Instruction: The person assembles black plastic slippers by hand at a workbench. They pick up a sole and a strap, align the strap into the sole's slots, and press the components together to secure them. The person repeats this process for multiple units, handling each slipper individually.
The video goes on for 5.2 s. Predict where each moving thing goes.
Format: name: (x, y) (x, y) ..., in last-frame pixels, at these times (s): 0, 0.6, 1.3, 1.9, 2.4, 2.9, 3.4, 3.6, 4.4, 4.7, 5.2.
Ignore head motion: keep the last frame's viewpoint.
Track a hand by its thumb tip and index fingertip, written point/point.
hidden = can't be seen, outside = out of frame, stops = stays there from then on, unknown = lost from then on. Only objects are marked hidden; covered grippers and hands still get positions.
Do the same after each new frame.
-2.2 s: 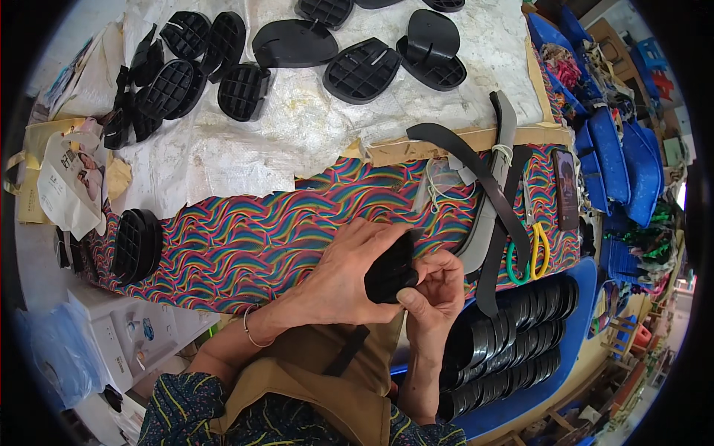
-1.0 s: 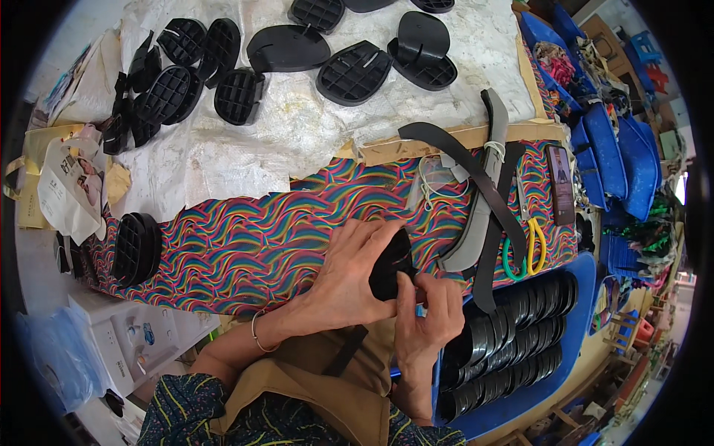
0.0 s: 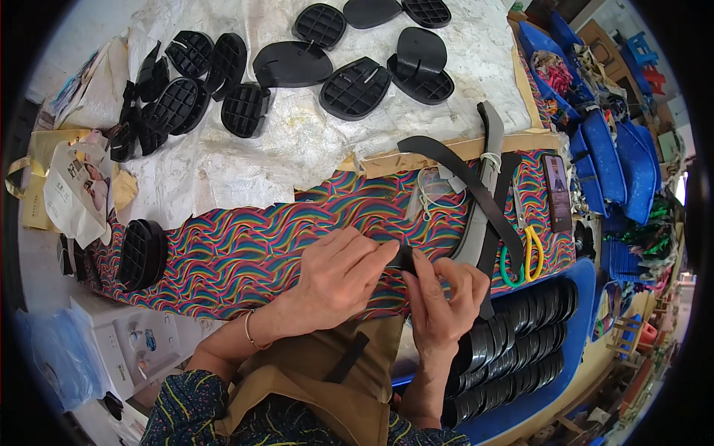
black plastic sole with edge strip: (396, 259) (396, 256) (400, 265) (407, 270) (406, 267) (385, 269) (403, 252) (397, 255) (396, 281) (391, 285) (389, 298)
left hand: (371, 266)/(394, 243) (380, 282)/(411, 257) (378, 274)/(399, 248) (372, 272)/(403, 253) (373, 269)/(405, 252) (357, 270)/(376, 253) (356, 283)/(386, 262) (359, 236)/(382, 227) (377, 256)/(387, 267) (377, 260)/(383, 255) (380, 269)/(389, 262)
right hand: (406, 279)/(417, 257) (416, 271)/(423, 260) (399, 267)/(413, 273) (393, 274)/(413, 257) (395, 274)/(411, 265) (405, 287)/(396, 297) (444, 261)/(425, 241) (443, 267)/(426, 255) (453, 283)/(425, 268) (445, 281)/(418, 270) (431, 275)/(412, 269)

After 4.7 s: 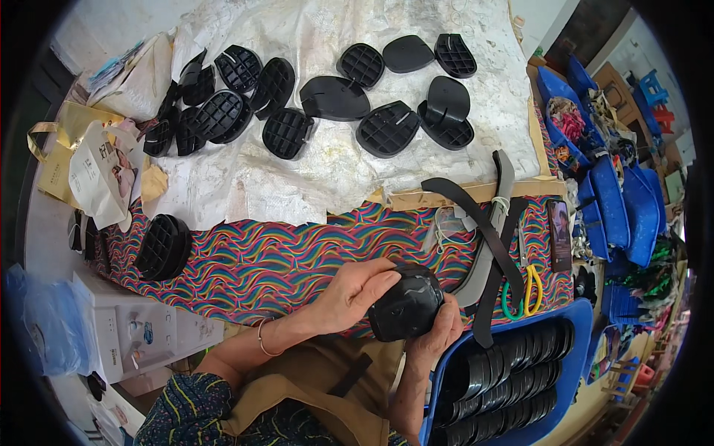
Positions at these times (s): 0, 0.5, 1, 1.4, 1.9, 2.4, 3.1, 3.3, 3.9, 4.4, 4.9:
black plastic sole with edge strip: (406, 302) (402, 314) (396, 324) (390, 327) (383, 329) (382, 333) (372, 304) (324, 284) (160, 241) (152, 244) (152, 244)
left hand: (395, 280)/(399, 277) (396, 290)/(403, 285) (397, 294)/(393, 300) (395, 304)/(387, 306) (395, 306)/(393, 305) (408, 315)/(391, 309) (337, 341)/(358, 238) (319, 342)/(335, 223) (176, 247)/(152, 209) (295, 180)/(298, 147) (379, 164)/(388, 136)
right hand: (451, 305)/(427, 295) (439, 300)/(421, 294) (423, 295)/(408, 298) (425, 281)/(411, 291) (415, 282)/(405, 285) (416, 282)/(411, 278) (429, 271)/(415, 257) (356, 262)/(352, 255) (336, 277)/(330, 272) (369, 196)/(366, 184) (367, 214)/(366, 210)

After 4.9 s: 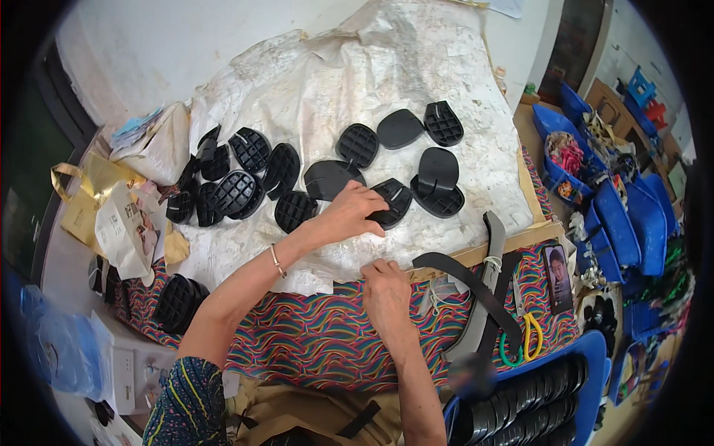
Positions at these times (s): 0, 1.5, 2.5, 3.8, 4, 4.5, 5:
black plastic sole with grid pattern: (388, 203) (345, 342) (343, 346) (362, 350) (362, 349) (362, 348) (360, 339)
curved black strap: (479, 289) (476, 288) (409, 354) (407, 330) (407, 331) (405, 329) (403, 322)
left hand: (378, 238)/(385, 211) (349, 386)/(352, 373) (401, 361)/(406, 361) (370, 339)/(378, 321) (372, 337)/(378, 321) (371, 337)/(379, 320) (369, 324)/(374, 308)
right hand: (369, 284)/(367, 280) (452, 290)/(456, 275) (415, 377)/(419, 367) (403, 343)/(407, 323) (404, 344)/(408, 321) (405, 345)/(406, 319) (399, 363)/(398, 343)

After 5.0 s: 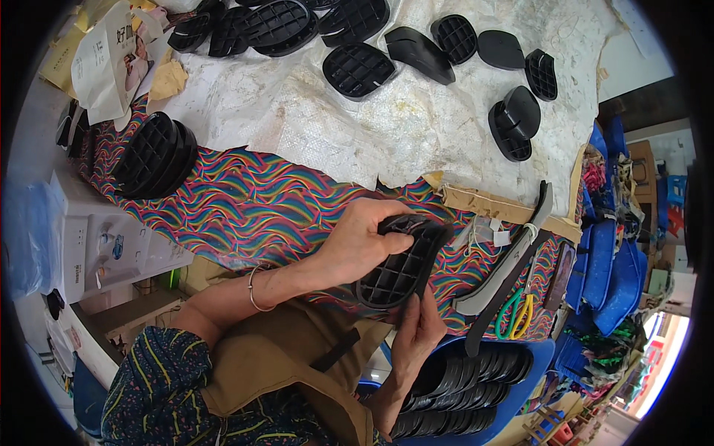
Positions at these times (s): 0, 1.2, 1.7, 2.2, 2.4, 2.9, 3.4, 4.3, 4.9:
black plastic sole with grid pattern: (399, 262) (421, 288) (351, 320) (361, 321) (350, 336) (369, 337) (372, 322) (428, 295) (424, 289)
curved black strap: (434, 251) (441, 272) (369, 304) (385, 327) (406, 339) (403, 335) (389, 299) (444, 266) (441, 254)
left hand: (407, 244)/(418, 225) (407, 300)/(416, 256) (363, 331)/(414, 301) (344, 322)/(417, 289) (333, 338)/(404, 300) (368, 342)/(393, 325) (382, 310)/(403, 283) (432, 285)/(460, 257) (433, 278)/(456, 249)
right hand: (414, 297)/(420, 274) (430, 308)/(438, 287) (384, 315)/(391, 287) (412, 343)/(408, 336) (451, 341)/(455, 338) (435, 347)/(444, 336) (396, 336)/(404, 329) (421, 316)/(430, 296) (415, 318)/(422, 301)

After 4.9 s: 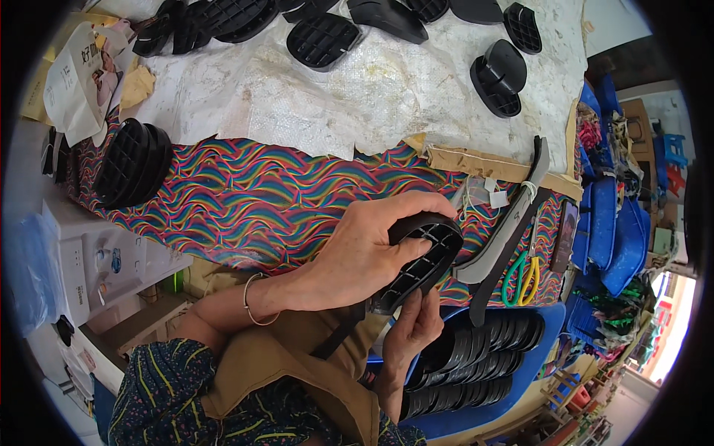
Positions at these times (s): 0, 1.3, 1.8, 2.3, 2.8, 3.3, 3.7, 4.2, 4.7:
black plastic sole with grid pattern: (416, 261) (439, 290) (417, 264) (416, 264) (410, 266) (456, 275) (450, 274) (437, 278) (426, 283)
curved black strap: (433, 221) (464, 276) (433, 232) (433, 231) (428, 229) (471, 235) (466, 234) (455, 239) (451, 247)
left hand: (425, 248)/(447, 214) (430, 291)/(464, 285) (420, 254)/(423, 220) (421, 252)/(427, 217) (423, 257)/(434, 215) (426, 264)/(439, 236) (416, 266)/(427, 246) (427, 249)/(426, 240) (428, 247)/(429, 236)
right hand: (414, 292)/(420, 273) (401, 310)/(416, 283) (441, 301)/(432, 259) (448, 271)/(431, 253) (449, 261)/(436, 255) (497, 284)/(475, 270) (492, 287)/(467, 279) (477, 288)/(456, 278) (465, 287)/(452, 269)

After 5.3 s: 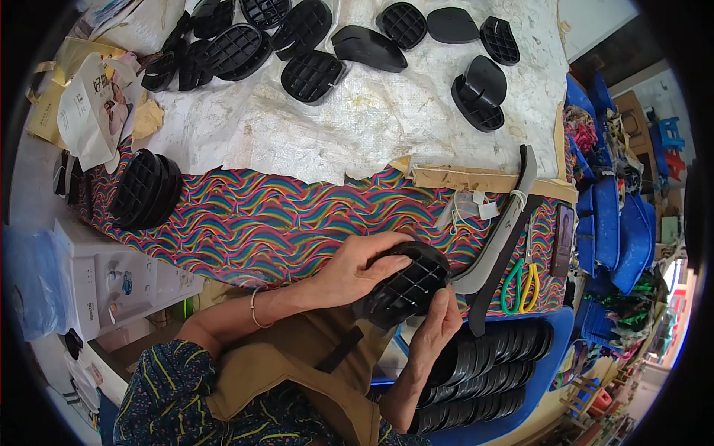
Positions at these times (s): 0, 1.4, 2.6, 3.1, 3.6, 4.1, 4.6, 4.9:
black plastic sole with grid pattern: (406, 284) (367, 298) (388, 287) (394, 288) (396, 292) (396, 293) (396, 299) (406, 299)
curved black strap: (424, 249) (386, 265) (402, 247) (405, 256) (407, 261) (407, 260) (410, 265) (420, 268)
left hand: (404, 262)/(414, 246) (388, 283)/(411, 246) (391, 269)/(398, 233) (393, 272)/(400, 236) (393, 277)/(400, 240) (399, 278)/(408, 236) (400, 273)/(413, 251) (400, 280)/(419, 253)
right hand: (445, 294)/(433, 275) (409, 281)/(411, 264) (435, 279)/(430, 249) (433, 278)/(431, 254) (438, 281)/(432, 258) (424, 272)/(433, 251) (422, 274)/(427, 262) (443, 279)/(444, 268)

